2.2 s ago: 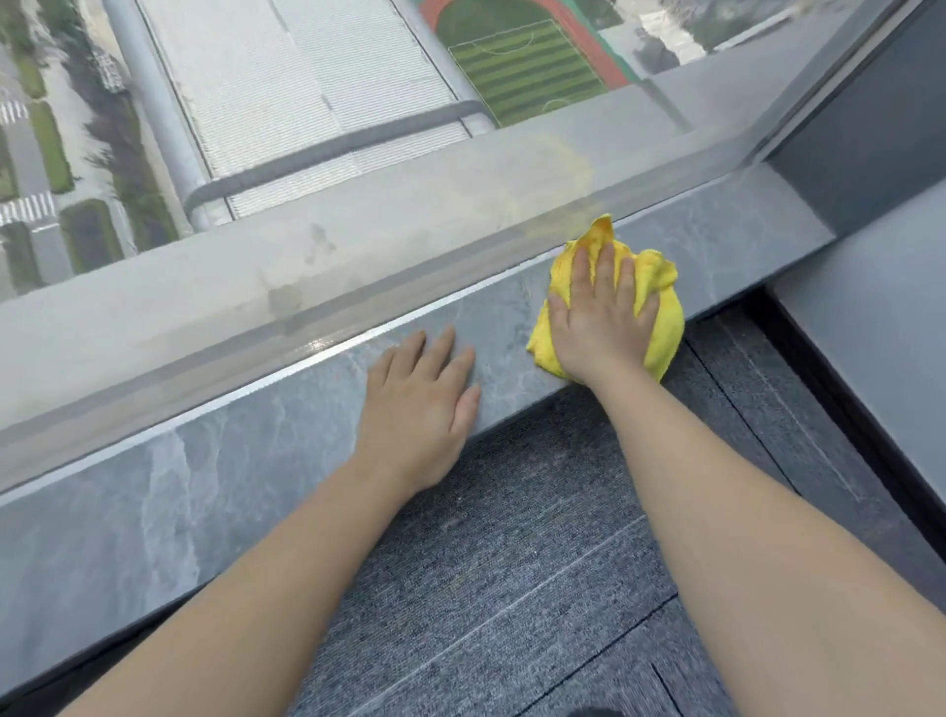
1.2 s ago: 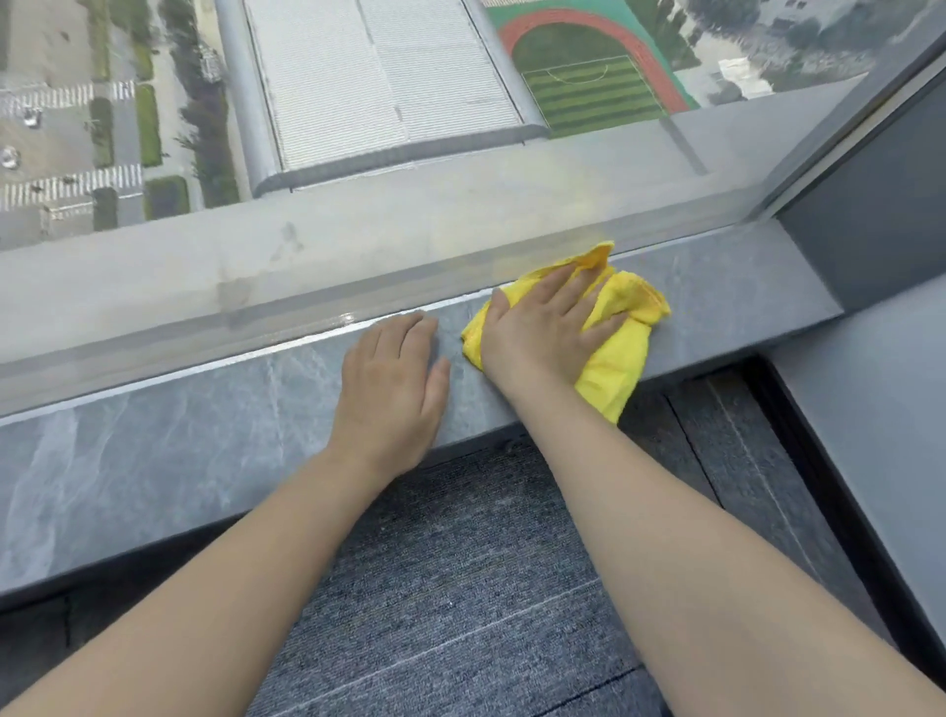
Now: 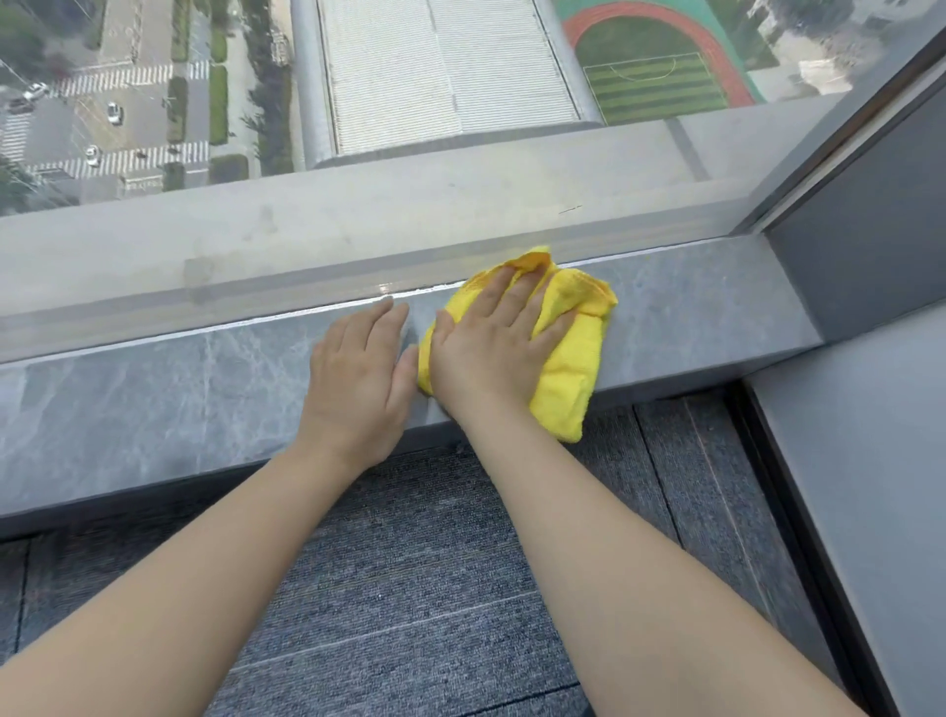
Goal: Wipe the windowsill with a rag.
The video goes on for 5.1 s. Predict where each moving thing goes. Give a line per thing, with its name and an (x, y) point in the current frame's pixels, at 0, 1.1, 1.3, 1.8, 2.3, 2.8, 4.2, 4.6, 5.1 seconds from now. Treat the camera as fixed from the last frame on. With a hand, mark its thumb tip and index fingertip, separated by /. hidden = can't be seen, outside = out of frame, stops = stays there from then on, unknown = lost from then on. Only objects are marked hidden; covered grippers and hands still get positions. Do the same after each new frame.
yellow rag: (525, 337) (584, 323) (533, 359) (678, 357) (629, 378) (699, 320) (739, 302) (646, 344) (637, 392)
left hand: (414, 345)/(399, 311) (399, 343)/(391, 313) (389, 348)/(382, 317) (465, 355)/(455, 322) (467, 338)/(452, 306) (536, 337)/(519, 312) (579, 326)/(553, 306) (533, 345)/(506, 316) (471, 272)/(478, 290)
right hand: (446, 307)/(517, 262) (516, 290)/(586, 254) (454, 353)/(478, 287) (611, 364)/(635, 307) (604, 420)/(572, 380) (645, 285)/(672, 244) (698, 262)/(737, 231) (591, 336)/(581, 303) (691, 301)/(648, 312)

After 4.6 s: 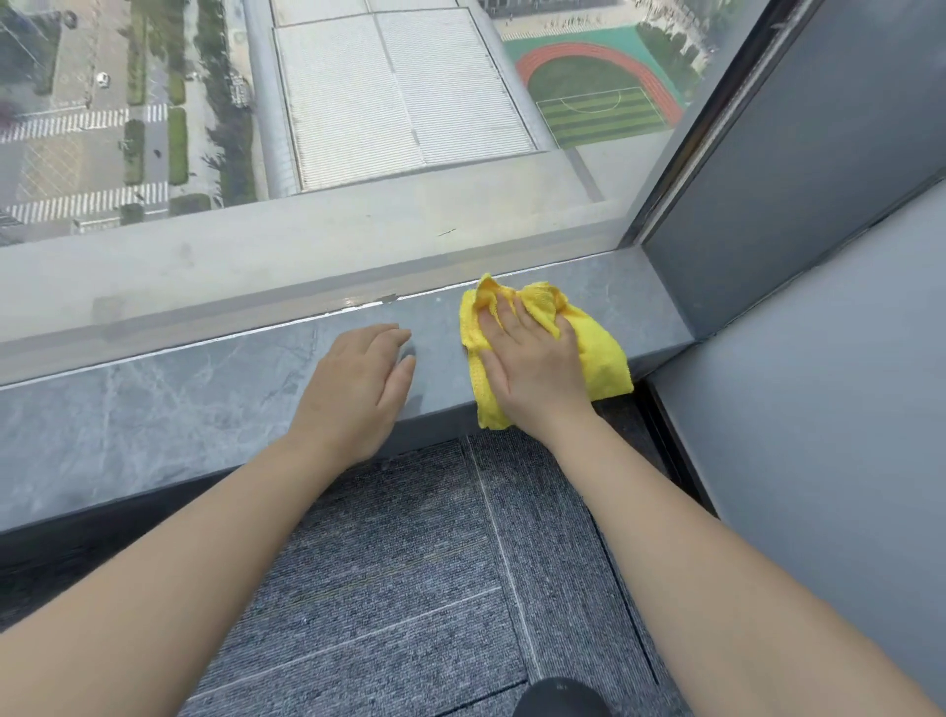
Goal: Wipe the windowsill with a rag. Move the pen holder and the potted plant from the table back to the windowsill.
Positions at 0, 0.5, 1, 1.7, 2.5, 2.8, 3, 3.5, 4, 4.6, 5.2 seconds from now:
yellow rag: (540, 350) (499, 390) hidden hidden hidden hidden hidden hidden hidden hidden hidden
left hand: (415, 355)/(407, 332) (326, 290)/(348, 307) unknown
right hand: (485, 345)/(483, 317) (538, 307)/(494, 318) unknown

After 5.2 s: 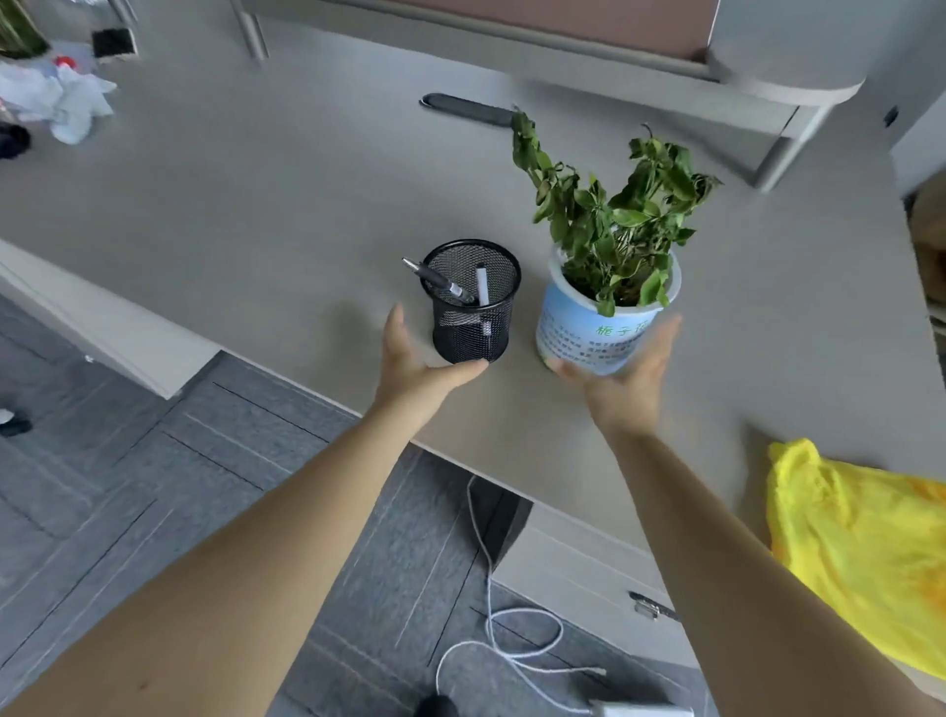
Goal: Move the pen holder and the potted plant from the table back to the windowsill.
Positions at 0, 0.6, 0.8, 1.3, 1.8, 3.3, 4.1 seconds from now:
black mesh pen holder: (471, 302) (479, 297) (491, 303) (901, 465) hidden hidden hidden
plant in blue and white pot: (606, 278) (606, 281) (631, 276) outside hidden hidden hidden
left hand: (479, 358)/(400, 303) (506, 330)/(481, 288) (520, 333)/(491, 291) outside/(848, 417) unknown
right hand: (538, 356)/(654, 311) (553, 332)/(633, 296) (569, 325)/(665, 283) outside unknown

